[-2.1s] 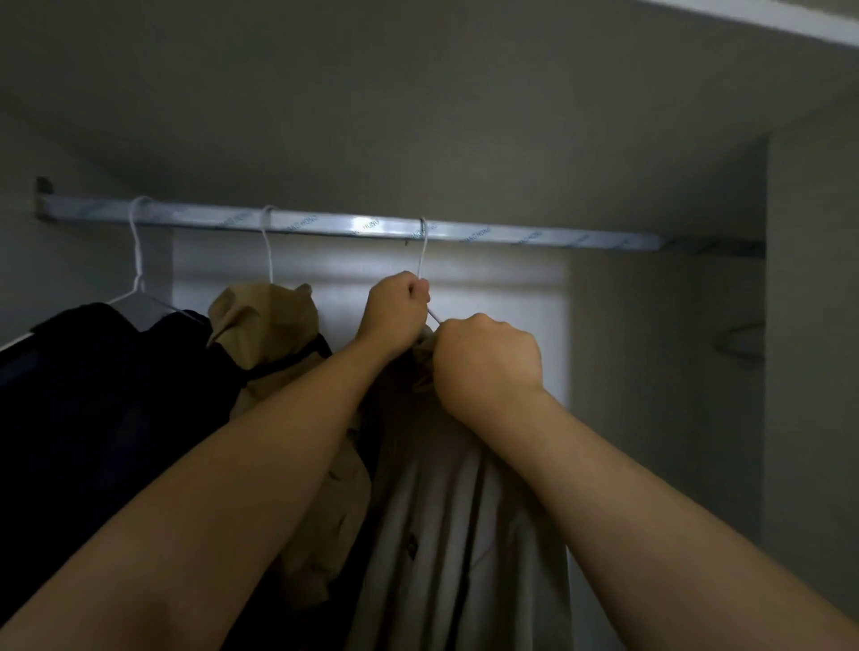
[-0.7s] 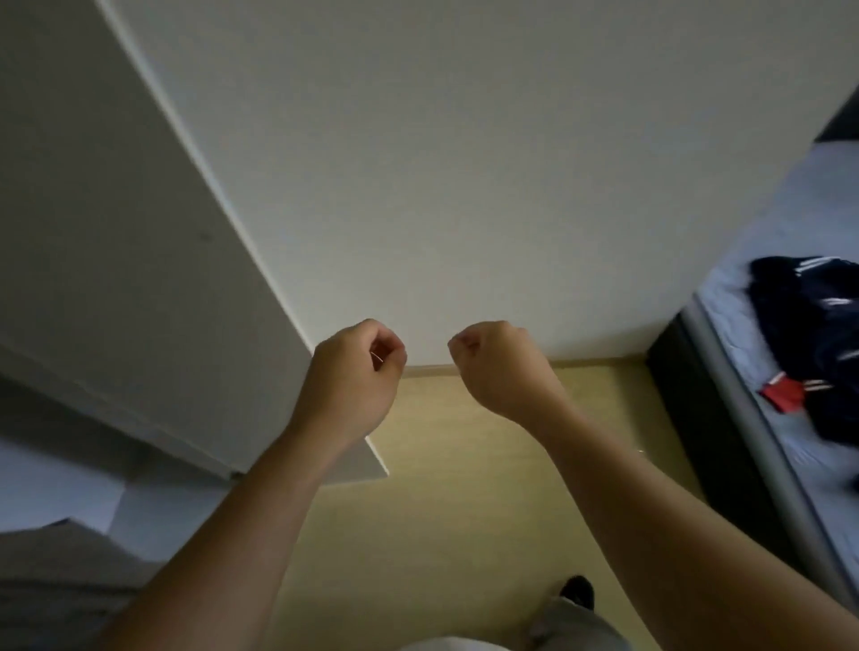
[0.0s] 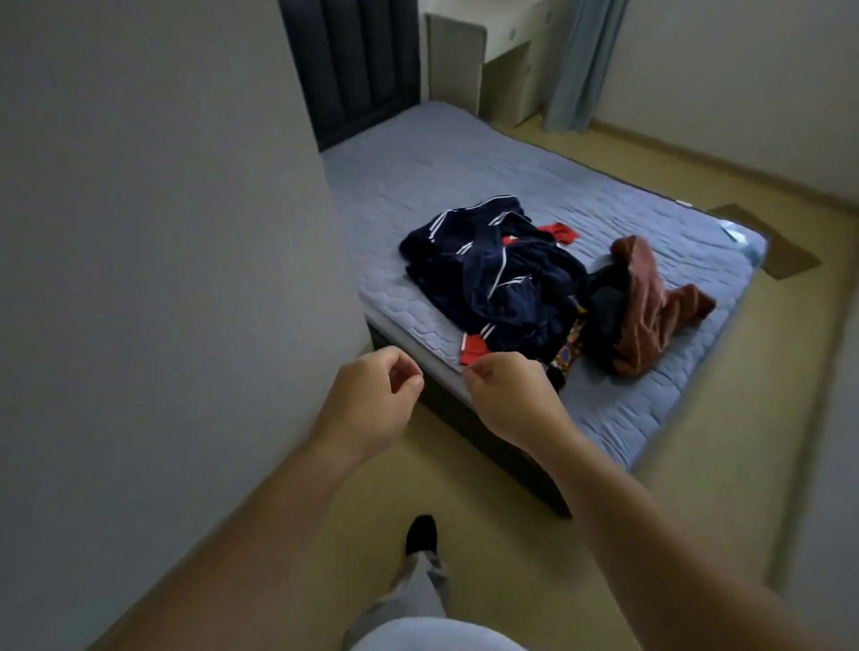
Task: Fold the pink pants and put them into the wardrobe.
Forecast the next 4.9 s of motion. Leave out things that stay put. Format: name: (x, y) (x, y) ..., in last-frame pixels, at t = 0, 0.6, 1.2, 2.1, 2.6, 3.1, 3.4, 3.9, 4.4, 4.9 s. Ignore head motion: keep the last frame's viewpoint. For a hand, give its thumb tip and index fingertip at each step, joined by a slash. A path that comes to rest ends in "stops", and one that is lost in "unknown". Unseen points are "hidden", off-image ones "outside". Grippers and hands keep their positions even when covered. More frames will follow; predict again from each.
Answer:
pink fleece pants: (651, 309) (651, 309) (651, 309) (651, 309) (654, 290) (659, 232) (681, 171) (687, 197) (721, 199) (751, 193)
left hand: (419, 374)/(419, 377) (529, 270)/(529, 272) (579, 258)/(581, 261) (646, 257)/(648, 258) (653, 283)/(658, 281) (711, 223)/(654, 202) (703, 156)/(705, 139) (790, 48)/(752, 56) (858, 10)/(850, 20) (803, 159)/(788, 142)
right hand: (472, 367)/(468, 386) (575, 287)/(568, 304) (620, 282)/(609, 291) (666, 291)/(661, 294) (653, 295)/(648, 303) (709, 160)/(705, 162) (780, 82)/(762, 90) (812, 60)/(781, 68) (848, 62)/(814, 39) outside

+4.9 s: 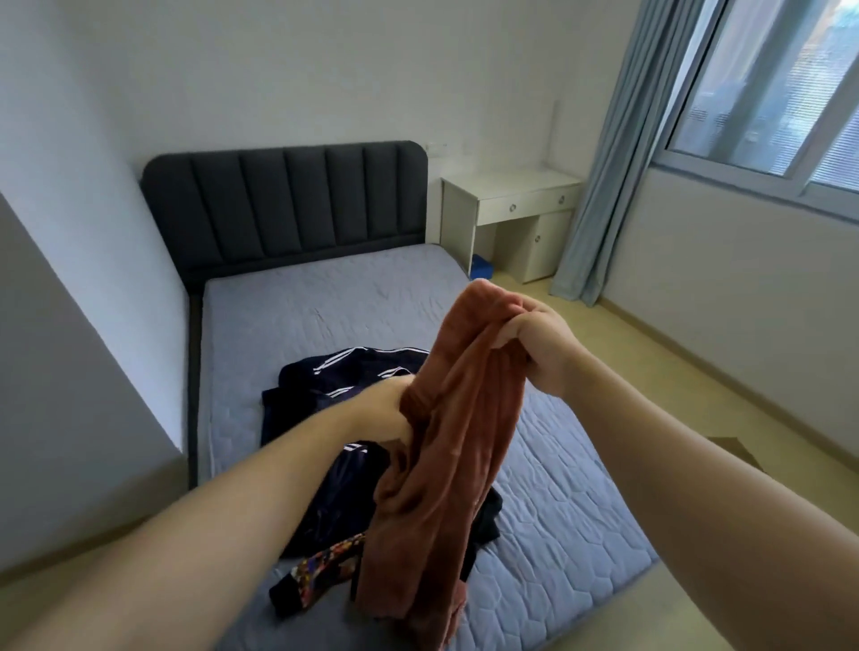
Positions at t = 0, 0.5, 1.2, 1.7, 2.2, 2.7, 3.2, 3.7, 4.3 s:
pink fleece pants: (443, 456) (530, 439) (551, 342) (602, 235) (658, 206) (663, 239) (642, 249) (639, 245) (658, 271)
left hand: (406, 445)/(426, 413) (480, 323)/(499, 327) (525, 221)/(538, 228) (616, 121)/(599, 118) (649, 97)/(647, 98) (723, 92)/(739, 95) (720, 110)/(724, 108) (674, 120)/(684, 104) (680, 155)/(693, 142)
right hand: (499, 351)/(475, 314) (663, 349)/(617, 342) (675, 263)/(675, 248) (736, 118)/(728, 133) (792, 90)/(818, 97) (766, 84)/(752, 86) (764, 161)/(745, 157) (733, 129)/(731, 120) (772, 174)/(757, 167)

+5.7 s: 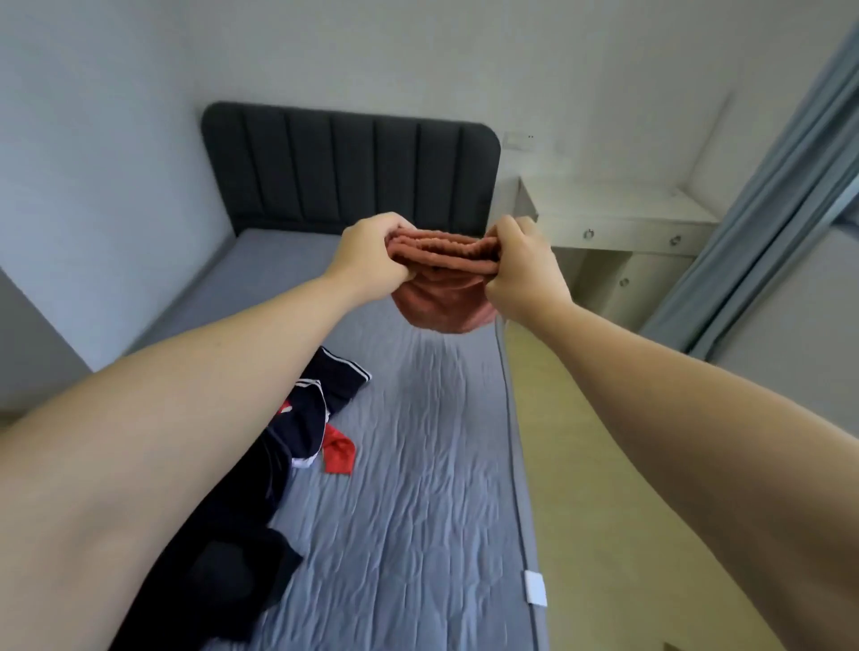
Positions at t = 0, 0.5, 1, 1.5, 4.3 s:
pink fleece pants: (444, 276) (392, 530) outside outside (419, 515)
left hand: (406, 274)/(417, 244) (347, 620)/(362, 604) outside outside (420, 441)/(418, 445)
right hand: (498, 270)/(490, 250) (432, 626)/(421, 601) outside outside (423, 450)/(426, 448)

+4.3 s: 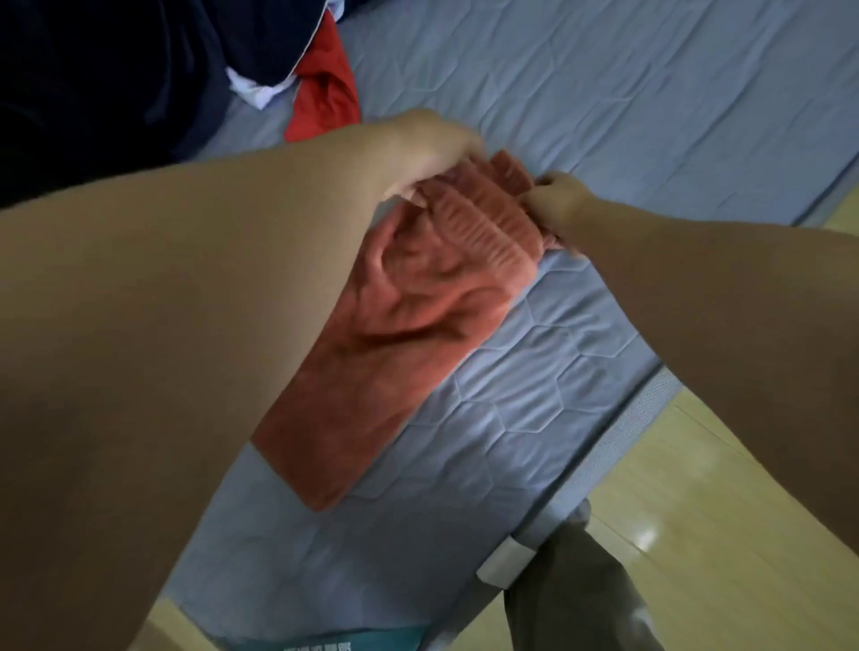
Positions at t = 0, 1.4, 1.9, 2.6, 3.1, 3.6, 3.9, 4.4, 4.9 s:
pink fleece pants: (396, 329) (387, 311) (317, 364) (307, 384) (288, 398) outside hidden hidden hidden
left hand: (482, 179)/(470, 186) (354, 329)/(340, 314) unknown
right hand: (500, 202)/(516, 198) (437, 227)/(493, 173) (234, 403)/(243, 333) (283, 430)/(301, 467) (284, 445)/(282, 483) outside unknown

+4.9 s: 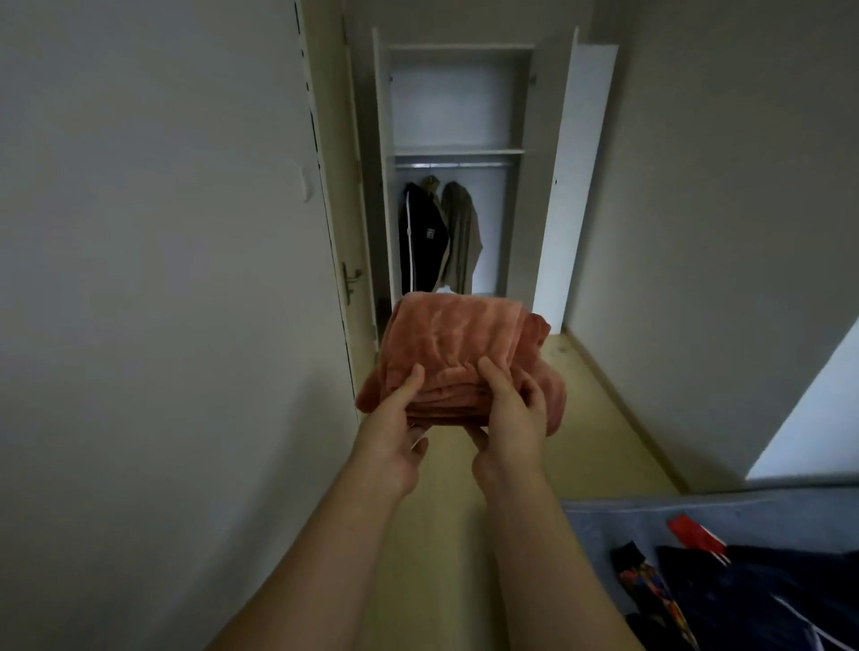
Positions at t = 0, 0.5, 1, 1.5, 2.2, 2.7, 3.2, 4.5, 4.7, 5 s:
pink fleece pants: (459, 357) (441, 193) (471, 166) (456, 141) (435, 117) (419, 113) (414, 132) hidden hidden hidden
left hand: (428, 368)/(427, 380) (420, 195)/(422, 211) (457, 164)/(456, 176) (447, 144)/(444, 147) (427, 120)/(423, 122) (411, 115)/(409, 117) (411, 140)/(410, 132) (502, 141)/(501, 144) (522, 154)/(522, 157) (543, 181)/(544, 185)
right hand: (479, 365)/(506, 363) (450, 197)/(470, 199) (478, 168)/(492, 171) (462, 144)/(469, 146) (440, 119)/(444, 121) (423, 111)/(425, 116) (418, 136)/(423, 136) (506, 135)/(505, 140) (526, 150)/(523, 153) (542, 178)/(544, 184)

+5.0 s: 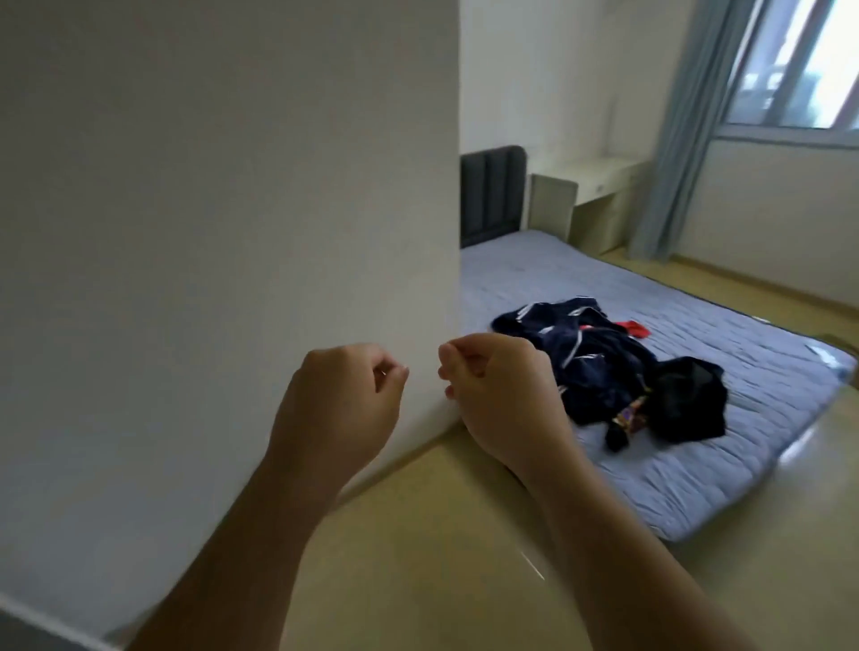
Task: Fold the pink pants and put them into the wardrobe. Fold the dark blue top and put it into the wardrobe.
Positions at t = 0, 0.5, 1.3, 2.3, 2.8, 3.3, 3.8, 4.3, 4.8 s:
dark blue top with white piping: (600, 369) (600, 369) (600, 369) (603, 367) (602, 363) (619, 309) (672, 247) (696, 184) (739, 217)
left hand: (405, 359)/(398, 370) (665, 329)/(657, 340) (694, 322)/(694, 328) (682, 365)/(679, 365) (674, 353)/(665, 350) (662, 282)/(652, 287) (689, 165)/(694, 159) (746, 75)/(736, 89) (739, 156)/(736, 157)
right hand: (446, 343)/(438, 355) (698, 331)/(691, 347) (722, 323)/(723, 330) (666, 347)/(663, 350) (651, 336)/(652, 343) (665, 228)/(656, 237) (710, 165)/(696, 179) (737, 132)/(731, 133) (780, 98)/(770, 109)

